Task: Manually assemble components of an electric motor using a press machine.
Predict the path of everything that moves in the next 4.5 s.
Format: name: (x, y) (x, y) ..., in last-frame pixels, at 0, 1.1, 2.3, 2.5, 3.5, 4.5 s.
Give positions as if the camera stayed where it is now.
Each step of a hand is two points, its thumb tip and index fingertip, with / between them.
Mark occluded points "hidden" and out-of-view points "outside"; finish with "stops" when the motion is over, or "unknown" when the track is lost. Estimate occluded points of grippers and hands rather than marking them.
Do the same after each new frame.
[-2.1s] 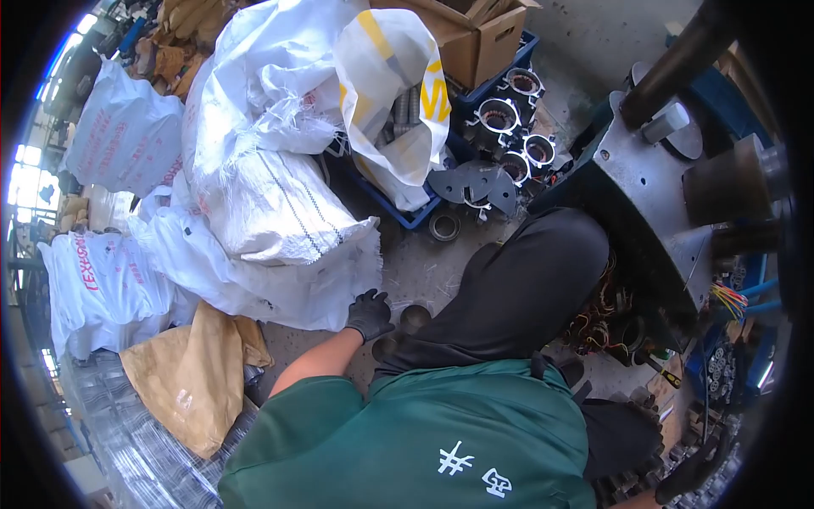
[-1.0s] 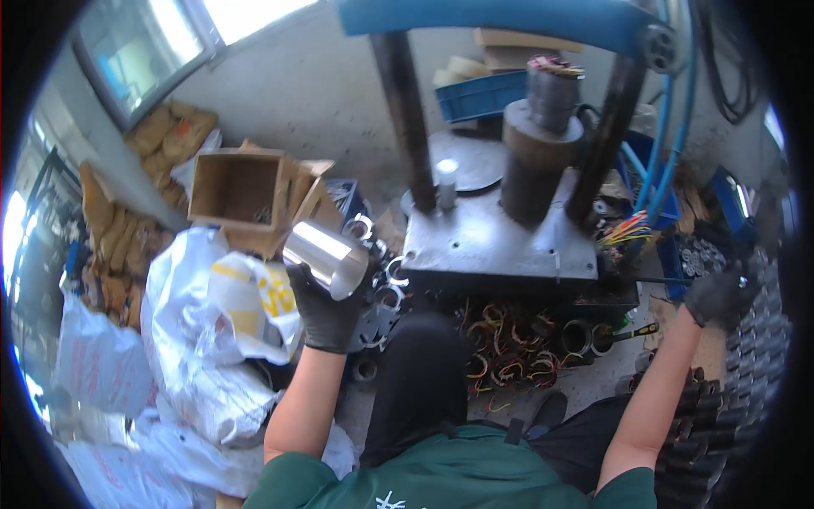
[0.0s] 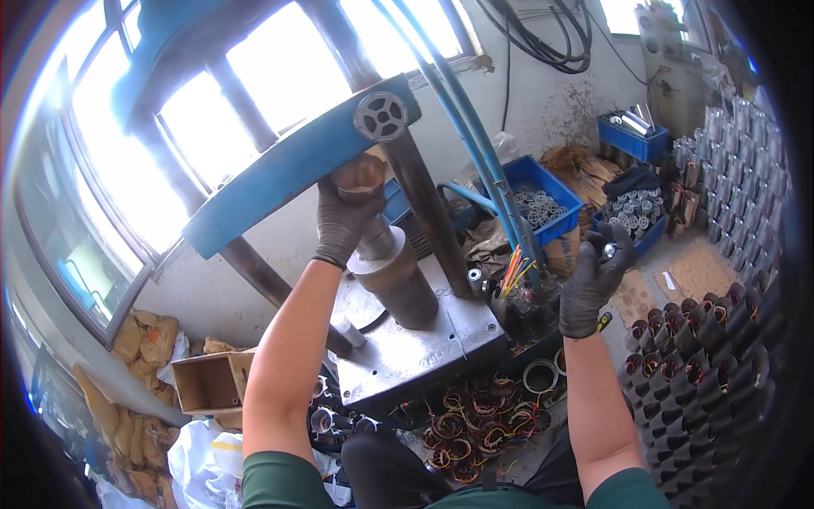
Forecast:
shiny steel motor sleeve: (357, 176) (340, 185) (345, 196) (345, 197) (354, 202) (355, 203)
press lever with ball knob: (568, 279) (567, 289) (575, 338) (575, 346) (566, 345) (574, 350)
left hand: (385, 197)/(343, 162) (358, 182)/(326, 180) (383, 222)/(349, 203) (381, 223)/(350, 201) (384, 223)/(352, 200) (387, 221)/(356, 206)
right hand: (588, 245)/(611, 223) (596, 252)/(624, 236) (606, 391)/(601, 376) (609, 408)/(605, 399) (611, 393)/(601, 384) (604, 408)/(612, 401)

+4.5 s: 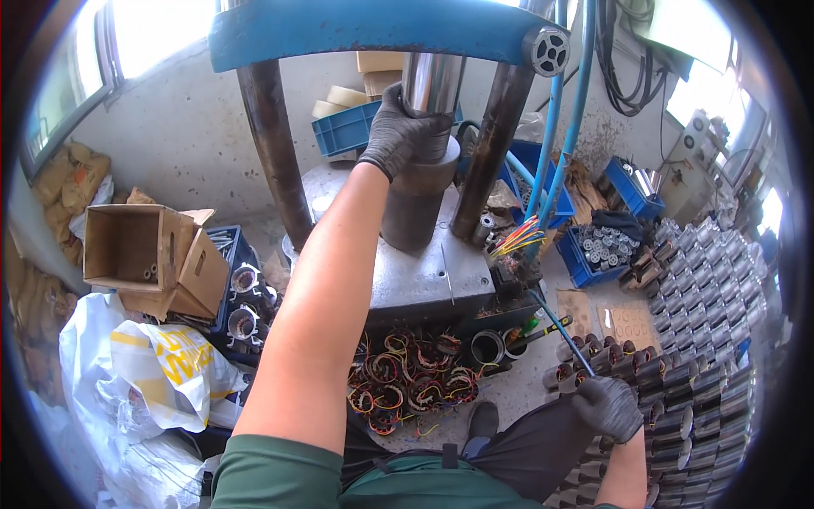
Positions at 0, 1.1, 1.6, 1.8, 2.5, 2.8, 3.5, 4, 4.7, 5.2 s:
shiny steel motor sleeve: (432, 85) (432, 91) (430, 96) (431, 98) (429, 100) (431, 101) (430, 102) (429, 102) (417, 150) (359, 244)
grey cylindrical press die: (431, 146) (431, 146) (431, 146) (431, 146) (431, 146) (431, 146) (431, 146) (431, 146) (428, 214) (398, 277)
press lever with ball knob: (566, 336) (565, 338) (568, 328) (568, 327) (570, 330) (570, 329) (568, 325) (584, 313) (590, 270) (569, 316)
left hand: (451, 122)/(414, 90) (442, 104)/(412, 89) (446, 108)/(410, 99) (445, 108)/(412, 99) (445, 108)/(413, 101) (445, 109)/(412, 103) (445, 108)/(414, 103) (448, 111)/(412, 89) (445, 185)/(410, 139) (361, 254)/(370, 231)
right hand: (579, 399)/(585, 395) (579, 407)/(583, 397) (595, 381)/(588, 361) (593, 389)/(588, 373) (591, 390)/(586, 377) (597, 386)/(587, 374) (601, 379)/(590, 365) (628, 315)/(625, 302) (622, 205)/(625, 208) (604, 337)/(610, 306)

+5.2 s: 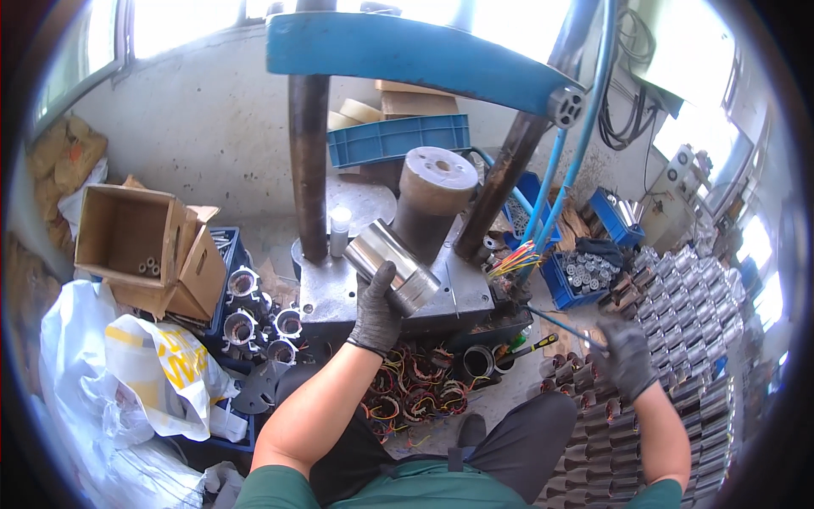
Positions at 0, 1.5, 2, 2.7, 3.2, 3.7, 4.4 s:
shiny steel motor sleeve: (382, 256) (376, 245) (468, 349) (655, 484) (652, 484) hidden hidden
copper-wound stator with lead wires: hidden hidden (470, 346) (658, 489) (657, 483) hidden hidden
grey cylindrical press die: (415, 290) (455, 144) stops
press lever with ball knob: (567, 328) (602, 344) stops
left hand: (388, 266)/(388, 245) (386, 269)/(368, 236) (445, 377)/(460, 312) (450, 397)/(477, 368) (441, 396)/(468, 370) (411, 386)/(420, 366) (363, 407)/(367, 399)
right hand: (596, 347)/(601, 320) (437, 165)/(471, 141) (480, 367)/(470, 335) (650, 496)/(654, 491) (659, 491)/(653, 493) (583, 425)/(597, 409) (477, 332)/(468, 318)

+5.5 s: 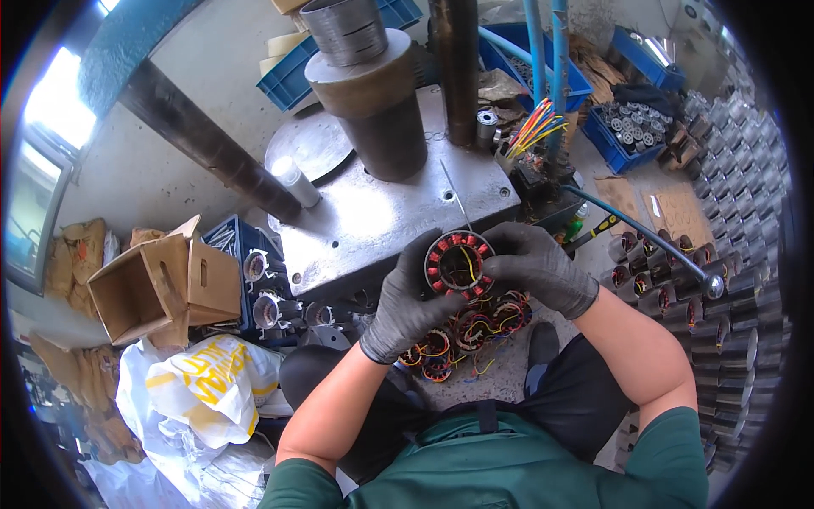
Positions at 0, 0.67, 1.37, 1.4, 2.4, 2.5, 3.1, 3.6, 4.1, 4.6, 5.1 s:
copper-wound stator with lead wires: (459, 265) (450, 260) (433, 252) (432, 252) (439, 254) (448, 247) (441, 253) (458, 243) (460, 261) (463, 257) (458, 272)
left hand: (455, 289)/(438, 235) (463, 294)/(421, 219) (454, 297)/(408, 223) (453, 297)/(409, 224) (451, 284)/(394, 216) (450, 282)/(390, 218) (462, 300)/(404, 222) (451, 279)/(420, 229) (435, 262)/(443, 246) (459, 275)/(428, 225) (439, 270)/(425, 244)
right hand: (487, 266)/(477, 248) (472, 269)/(458, 234) (466, 255)/(452, 228) (465, 255)/(452, 229) (463, 254)/(431, 241) (469, 258)/(456, 214) (461, 297)/(450, 204) (491, 243)/(454, 217) (473, 257)/(449, 227) (460, 280)/(457, 222) (442, 312)/(439, 235)

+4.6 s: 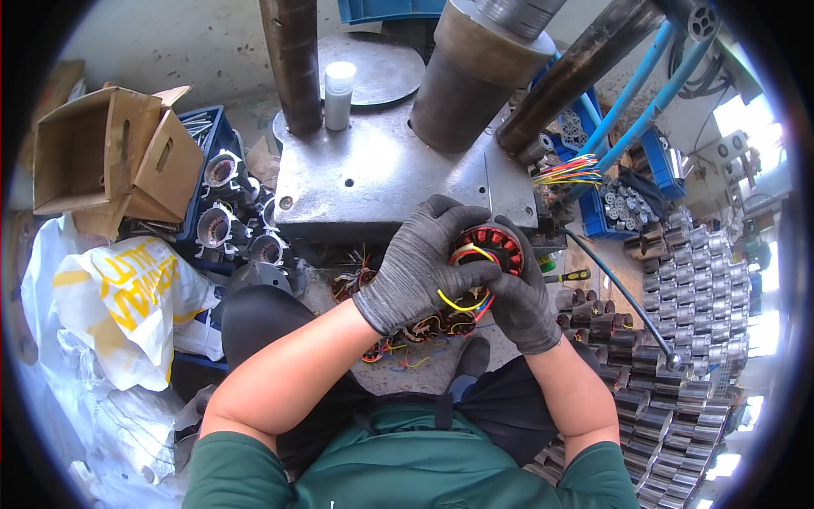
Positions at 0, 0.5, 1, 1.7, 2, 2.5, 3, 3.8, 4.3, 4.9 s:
shiny steel motor sleeve: hidden hidden hidden hidden hidden hidden hidden (300, 428) (313, 428) (254, 359)
copper-wound stator with lead wires: (488, 256) (473, 267) (496, 273) (580, 85) outside outside outside outside stops
press lever with ball knob: (625, 293) (625, 293) (625, 293) (625, 293) (625, 293) (625, 293) (625, 293) (598, 274) (629, 274) (611, 252)
left hand: (489, 272)/(477, 211) (457, 259)/(456, 226) (480, 315)/(512, 243) (512, 115)/(574, 69) outside outside outside (270, 370)/(261, 362) (325, 425)/(314, 404) (277, 364)/(236, 332)
right hand: (500, 279)/(493, 220) (458, 303)/(475, 225) (509, 285)/(501, 225) (557, 231)/(534, 203) (531, 229)/(509, 201) (515, 231)/(498, 204) (528, 236)/(511, 206) (652, 280)/(645, 247) (689, 326)/(701, 311) (702, 231)/(708, 235)

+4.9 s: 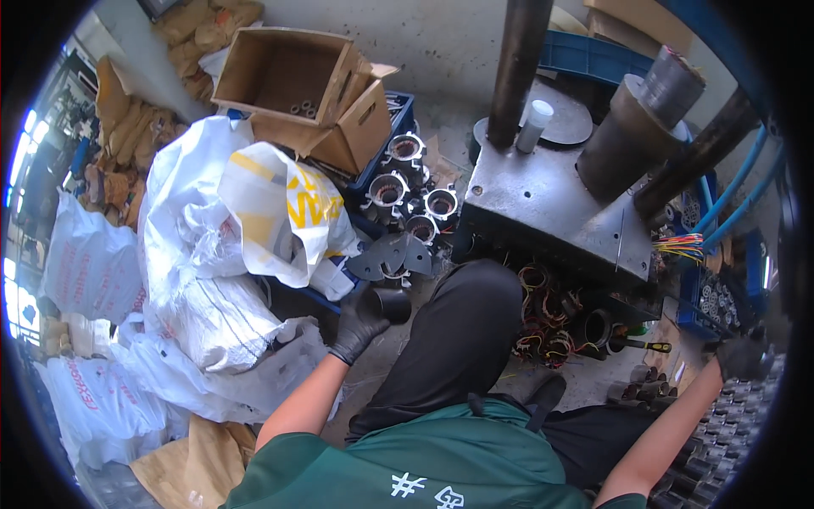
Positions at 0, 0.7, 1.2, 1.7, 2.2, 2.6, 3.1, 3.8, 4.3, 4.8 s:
shiny steel motor sleeve: (384, 305) (633, 121) (758, 124) (700, 48) (698, 48) (693, 50) (694, 52) (693, 51) (691, 55) (688, 62)
press lever with ball knob: (693, 332) (708, 314) (719, 310) (717, 318) (717, 334) (704, 342) (667, 361) (670, 359) (670, 361) (681, 346)
left hand: (391, 324)/(368, 282) (539, 91)/(548, 84) (710, 127)/(709, 51) (692, 49)/(657, 10) (691, 52)/(651, 5) (676, 86)/(648, 49) (685, 96)/(655, 51) (692, 102)/(655, 47) stops
right hand: (765, 327)/(769, 333) (761, 319)/(767, 329) (756, 315)/(764, 330) (760, 322)/(762, 321) (760, 322)/(762, 314) (732, 355)/(751, 330) (646, 431)/(652, 425) (653, 422)/(658, 424) (655, 424)/(662, 417) (680, 405)/(690, 395)

